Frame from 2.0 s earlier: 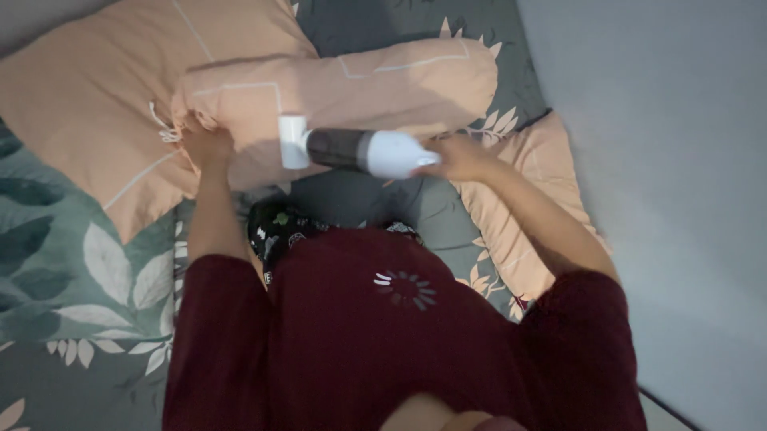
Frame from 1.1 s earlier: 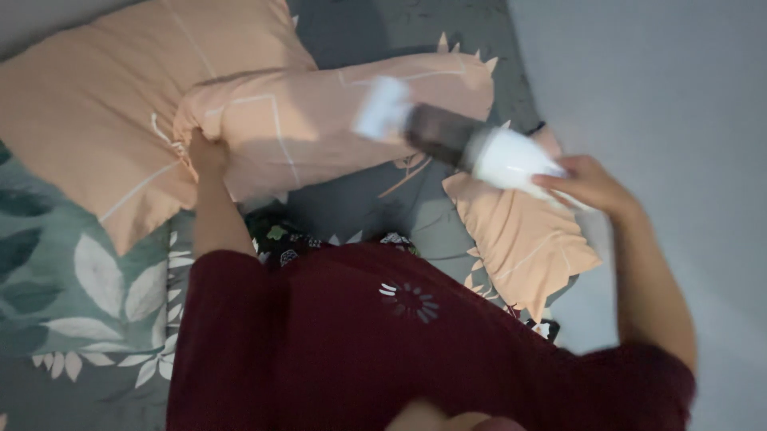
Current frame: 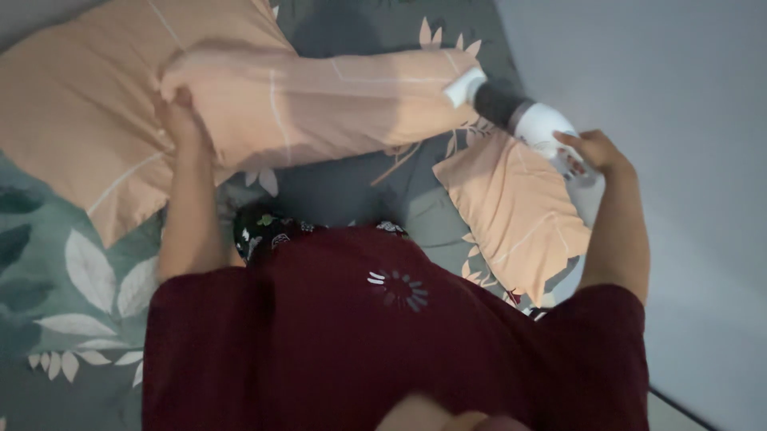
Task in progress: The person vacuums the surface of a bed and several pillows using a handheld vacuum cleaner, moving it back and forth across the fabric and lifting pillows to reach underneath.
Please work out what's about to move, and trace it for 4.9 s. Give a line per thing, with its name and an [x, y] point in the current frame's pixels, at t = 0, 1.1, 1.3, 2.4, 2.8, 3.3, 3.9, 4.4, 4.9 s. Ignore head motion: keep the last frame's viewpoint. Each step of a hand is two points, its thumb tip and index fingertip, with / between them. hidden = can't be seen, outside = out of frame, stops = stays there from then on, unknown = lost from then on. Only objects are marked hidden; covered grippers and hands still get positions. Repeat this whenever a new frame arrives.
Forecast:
white handheld vacuum cleaner: [523, 119] [495, 173] [524, 229] [559, 257] [560, 207] [284, 104] [388, 130] [377, 131] [479, 125]
peach bolster pillow: [326, 105] [107, 62] outside stops
peach pillow with maroon insert: [509, 213] [509, 213] [509, 213] [519, 182] [417, 65] [230, 50] [217, 58] [213, 55] [228, 59]
left hand: [184, 91]/[169, 76] [247, 136]/[239, 105] [395, 160]/[402, 136] [485, 150]/[481, 138] [343, 44]/[335, 20] [125, 67]/[64, 49] [82, 66]/[79, 68] [174, 78]/[106, 36] [155, 72]/[96, 34]
right hand: [553, 137]/[564, 157] [502, 213]/[483, 220] [511, 260]/[498, 267] [560, 294]/[548, 304] [556, 258]/[538, 265] [344, 141]/[351, 138] [422, 157]/[430, 159] [430, 163]/[441, 162] [517, 168]/[516, 179]

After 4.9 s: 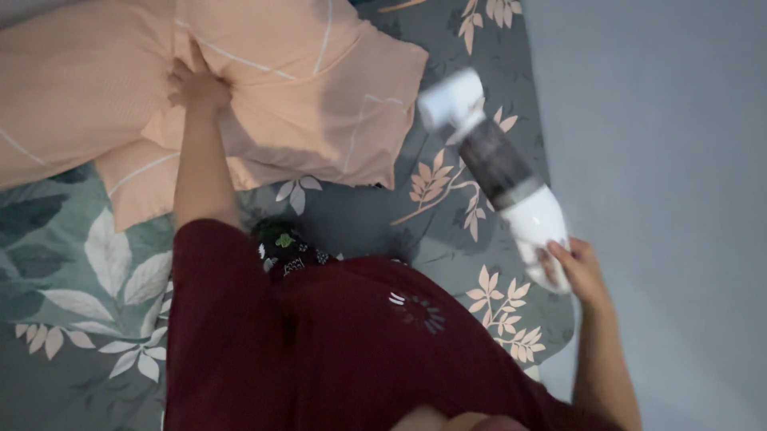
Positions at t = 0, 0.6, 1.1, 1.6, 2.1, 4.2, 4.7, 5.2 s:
white handheld vacuum cleaner: [515, 194] [392, 157] [457, 195] [491, 127] [436, 164] [546, 297] [548, 270] [469, 216]
peach pillow with maroon insert: [300, 86] [300, 86] [312, 86] [304, 86] [309, 95] hidden [446, 154] [437, 157]
left hand: [229, 82]/[189, 40] [224, 56]/[207, 21] [221, 62]/[202, 26] [216, 61]/[197, 24] [219, 56]/[198, 22] unknown
right hand: [545, 241]/[540, 249] [419, 194]/[419, 197] [493, 227]/[495, 241] [526, 181]/[514, 194] [459, 190]/[449, 205] [541, 334]/[520, 339] [542, 307]/[524, 315] [472, 249]/[469, 257]

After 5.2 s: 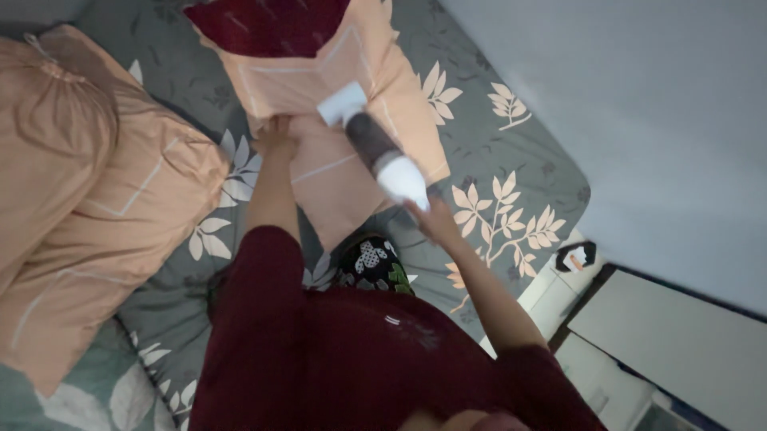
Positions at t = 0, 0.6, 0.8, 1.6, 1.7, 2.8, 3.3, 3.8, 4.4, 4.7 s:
white handheld vacuum cleaner: [386, 162] [475, 223] [484, 219] [374, 200] [391, 213] [426, 137] [470, 238] [523, 223] [414, 144] [385, 173]
peach pillow with maroon insert: [330, 105] [329, 104] [327, 104] [341, 108] [336, 110] [322, 114] [327, 119] [283, 81] [288, 120] [292, 126]
left hand: [298, 138]/[282, 109] [280, 148]/[272, 125] [272, 179]/[264, 164] [302, 140]/[290, 117] [321, 134]/[283, 116] [288, 148]/[276, 147] [284, 140]/[273, 143] [330, 48]/outside [282, 191]/[262, 160] [275, 191]/[252, 157]
right hand: [405, 199]/[414, 202] [502, 264]/[516, 279] [528, 277]/[545, 296] [396, 245]/[410, 239] [412, 256]/[430, 248] [451, 168]/[451, 190] [499, 269]/[497, 291] [542, 264]/[524, 279] [436, 200]/[440, 200] [406, 210]/[418, 208]

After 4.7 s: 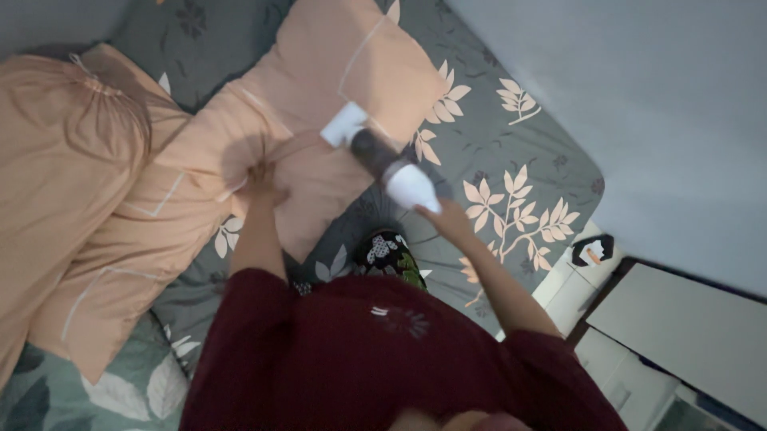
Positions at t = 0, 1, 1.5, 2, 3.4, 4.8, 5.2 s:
white handheld vacuum cleaner: [394, 171] [438, 187] [386, 135] [362, 27] [314, 29] [239, 44] [404, 165]
peach pillow with maroon insert: [306, 129] [218, 59] [50, 190] [126, 183] stops
left hand: [290, 191]/[269, 160] [174, 92]/[155, 71] [212, 225]/[168, 194] [307, 154]/[260, 122] [309, 158]/[260, 127] [307, 154]/[261, 126] [306, 154]/[256, 123]
right hand: [415, 207]/[427, 204] [454, 212]/[444, 229] [394, 164]/[398, 179] [375, 61]/[395, 40] [340, 63]/[352, 32] [278, 81]/[283, 46] [420, 198]/[435, 173]

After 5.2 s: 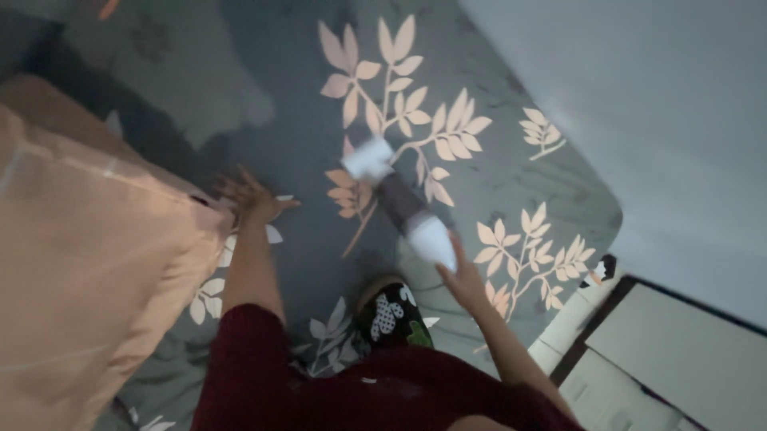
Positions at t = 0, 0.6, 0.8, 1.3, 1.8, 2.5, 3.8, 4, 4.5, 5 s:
white handheld vacuum cleaner: [416, 221] [449, 151] [422, 66] [409, 59] [486, 266] [499, 174] [543, 234] [522, 290] [511, 333] [584, 251]
left hand: [299, 202]/[237, 166] [367, 192]/[319, 148] [365, 192]/[315, 152] [366, 192]/[316, 150] [363, 191]/[322, 146] [364, 235]/[338, 183] [387, 242]/[358, 190] [386, 239]/[358, 188] [380, 236]/[353, 185] [379, 234]/[350, 183]
right hand: [436, 262]/[452, 232] [453, 195]/[474, 173] [433, 118]/[454, 86] [420, 112]/[443, 82] [485, 304]/[505, 289] [492, 208]/[511, 197] [536, 258]/[550, 250] [517, 321]/[530, 312] [493, 361]/[517, 355] [566, 264]/[595, 265]

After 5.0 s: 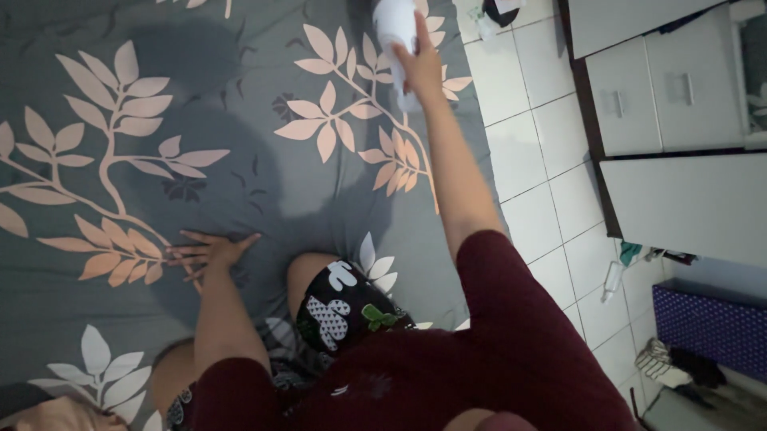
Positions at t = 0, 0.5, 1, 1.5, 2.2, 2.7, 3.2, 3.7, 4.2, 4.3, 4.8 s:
white handheld vacuum cleaner: [393, 17] [468, 177] [452, 104] [417, 148] [237, 239] [176, 286] [195, 289] [26, 359] [210, 315] [170, 315] [98, 284]
left hand: [257, 234]/[176, 234] [256, 234]/[175, 234] [243, 244]/[182, 226] [226, 262]/[190, 235] [190, 311]/[119, 302] [169, 343]/[86, 351] [177, 348]/[94, 346] [176, 344]/[98, 342] [185, 334]/[109, 329] [186, 335]/[110, 331] [162, 363]/[111, 337]
right hand: [397, 51]/[422, 13] [476, 215]/[497, 185] [458, 142]/[480, 111] [450, 188]/[453, 153] [301, 245]/[265, 221] [243, 289]/[208, 263] [257, 294]/[222, 267] [118, 351]/[63, 328] [259, 346]/[246, 307] [222, 344]/[207, 306] [152, 331]/[141, 288]

